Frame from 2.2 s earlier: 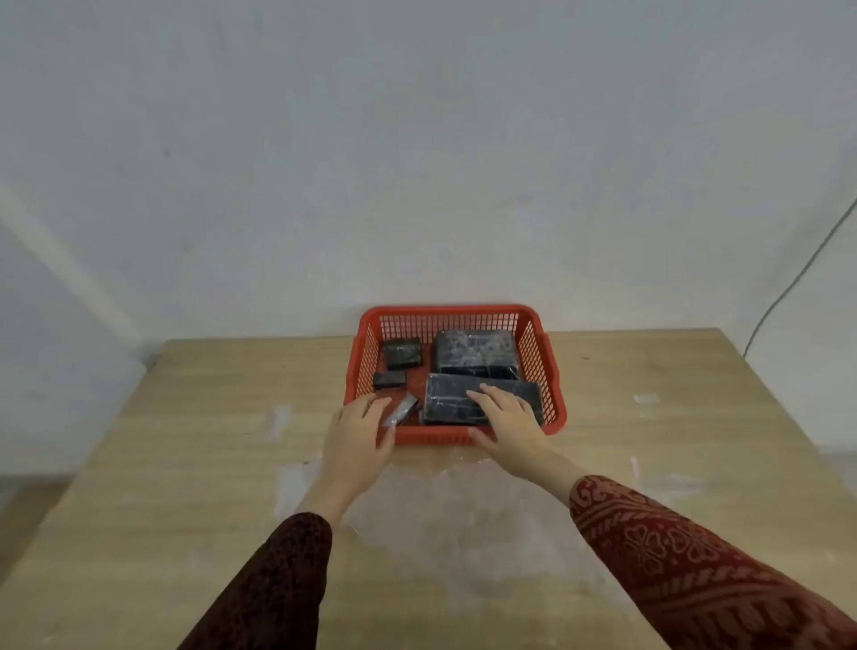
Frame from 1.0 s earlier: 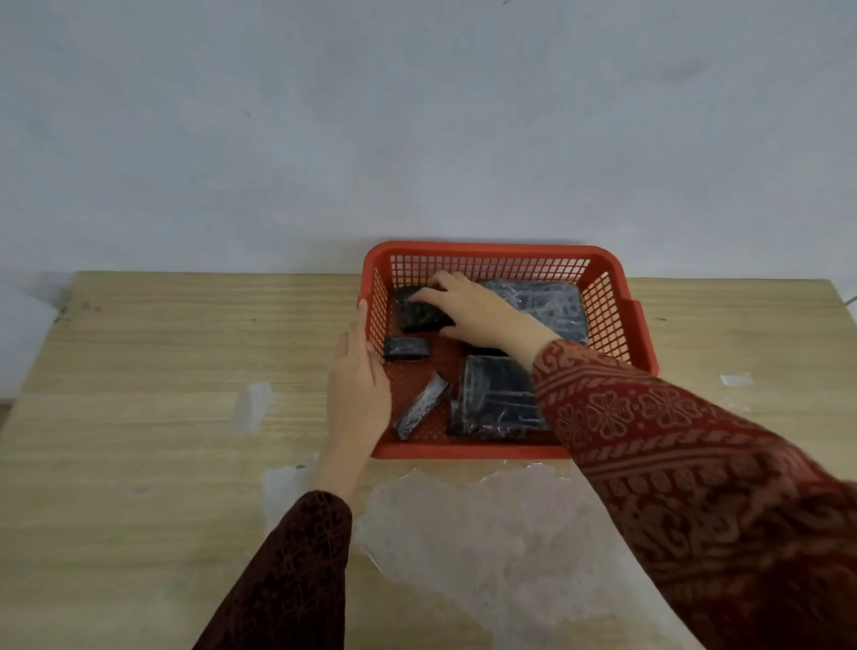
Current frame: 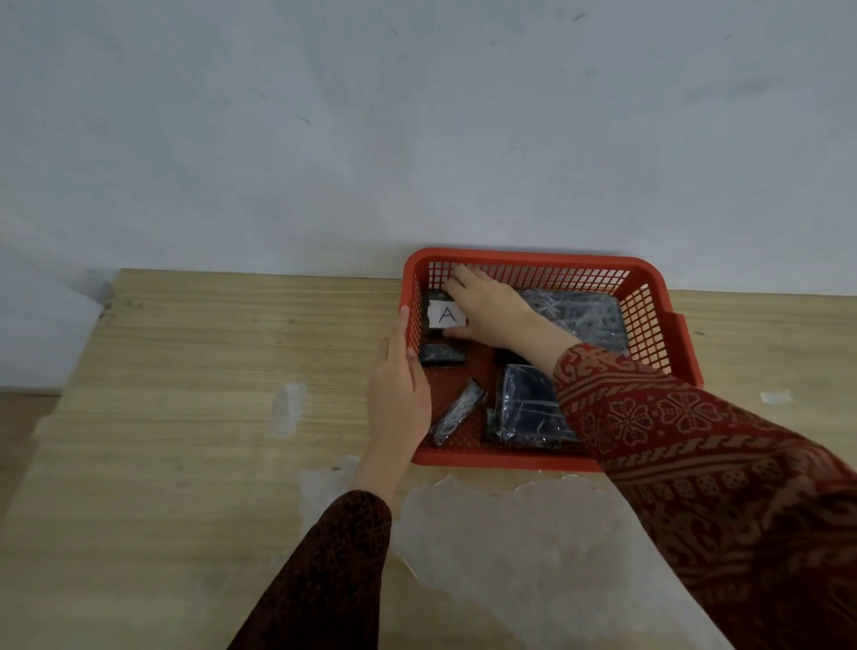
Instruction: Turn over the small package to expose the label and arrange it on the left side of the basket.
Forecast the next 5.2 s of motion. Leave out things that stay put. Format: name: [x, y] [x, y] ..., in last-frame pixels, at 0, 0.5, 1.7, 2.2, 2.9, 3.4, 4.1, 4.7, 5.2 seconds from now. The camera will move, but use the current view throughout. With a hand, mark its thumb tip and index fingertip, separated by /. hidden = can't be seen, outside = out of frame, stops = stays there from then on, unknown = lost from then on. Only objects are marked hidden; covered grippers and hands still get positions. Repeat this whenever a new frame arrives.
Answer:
small narrow black package: [458, 411] [458, 411] [458, 411] [458, 411] [458, 411] [458, 411] [461, 411] [450, 376] [450, 373]
long flat black package: [549, 406] [549, 406] [612, 584] [604, 593] stops
left hand: [410, 348]/[403, 304] [415, 343]/[405, 309] [476, 454]/[477, 446] [467, 442]/[474, 425] [416, 374]/[401, 324] [415, 374]/[399, 325] [415, 374]/[400, 328] [415, 375]/[400, 327] [421, 377]/[400, 327]
right hand: [448, 329]/[450, 287] [464, 345]/[463, 302] [598, 640]/[589, 549] [546, 468]/[538, 423] [450, 359]/[447, 338] [457, 355]/[458, 336] [477, 416]/[465, 392] [467, 370]/[468, 366] [465, 382]/[462, 352]

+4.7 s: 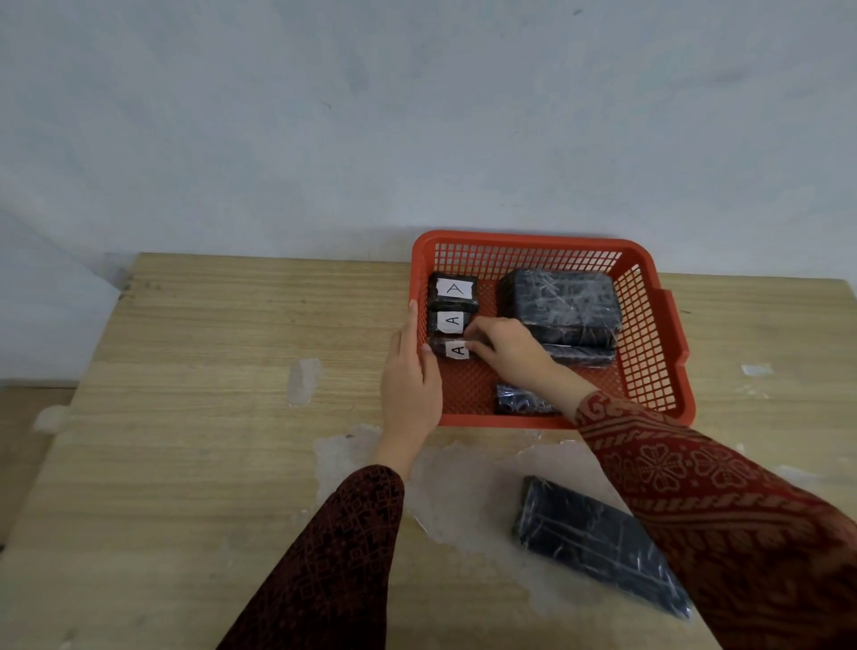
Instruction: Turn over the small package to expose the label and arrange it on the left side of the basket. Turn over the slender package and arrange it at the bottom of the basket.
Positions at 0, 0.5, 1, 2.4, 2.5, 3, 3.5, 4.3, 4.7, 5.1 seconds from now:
small flat package with wide label: [526, 399] [526, 399] [529, 397] [479, 381] [476, 382] [465, 370] stops
slender black package: [569, 355] [569, 355] [569, 355] [569, 355] [569, 355] [569, 355] [558, 366] [510, 401] [536, 359] [538, 388]
left hand: [424, 344]/[410, 300] [430, 346]/[409, 299] [432, 347]/[412, 300] [431, 347]/[411, 301] [432, 348]/[412, 302] [438, 351]/[412, 303] [453, 422]/[452, 397] stops
right hand: [471, 344]/[471, 340] [468, 354]/[465, 327] [545, 411]/[521, 389] [477, 381]/[490, 368] [474, 386]/[496, 375] [478, 371]/[509, 369] [569, 378]/[564, 357] [510, 408]/[500, 385] [536, 359]/[544, 331] [557, 388]/[559, 376]

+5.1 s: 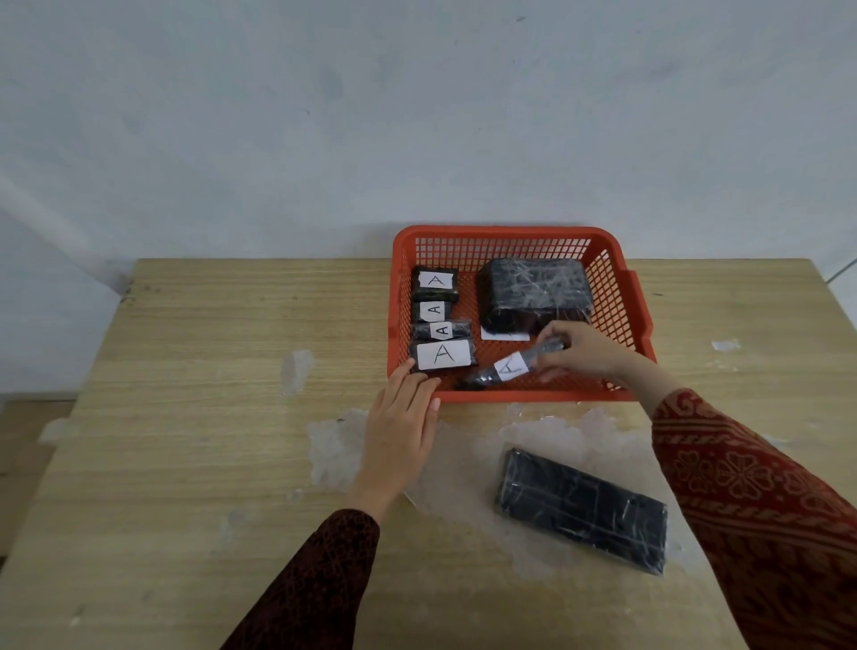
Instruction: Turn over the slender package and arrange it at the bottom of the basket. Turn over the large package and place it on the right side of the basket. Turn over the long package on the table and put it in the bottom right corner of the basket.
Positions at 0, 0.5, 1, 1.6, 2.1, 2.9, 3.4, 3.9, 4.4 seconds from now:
slender black package: [513, 365] [469, 382] [497, 384] stops
long flat black package: [583, 508] [583, 508] [583, 508] [583, 508] [583, 508] [583, 508] [581, 501] [619, 472] [570, 328]
left hand: [432, 398]/[433, 381] [432, 397]/[432, 385] [506, 322]/[485, 293] [503, 296]/[483, 275] [540, 306]/[503, 264] [603, 390]/[607, 364] [560, 546]/[565, 475] [598, 470]/[581, 446] [532, 334]/[506, 303]
right hand: [532, 365]/[534, 355] [499, 384]/[500, 378] [564, 333]/[586, 295] [594, 280]/[610, 257] [552, 301]/[566, 269] [637, 460]/[637, 423] [640, 564]/[623, 507] [699, 493]/[712, 447] [646, 341]/[672, 313]

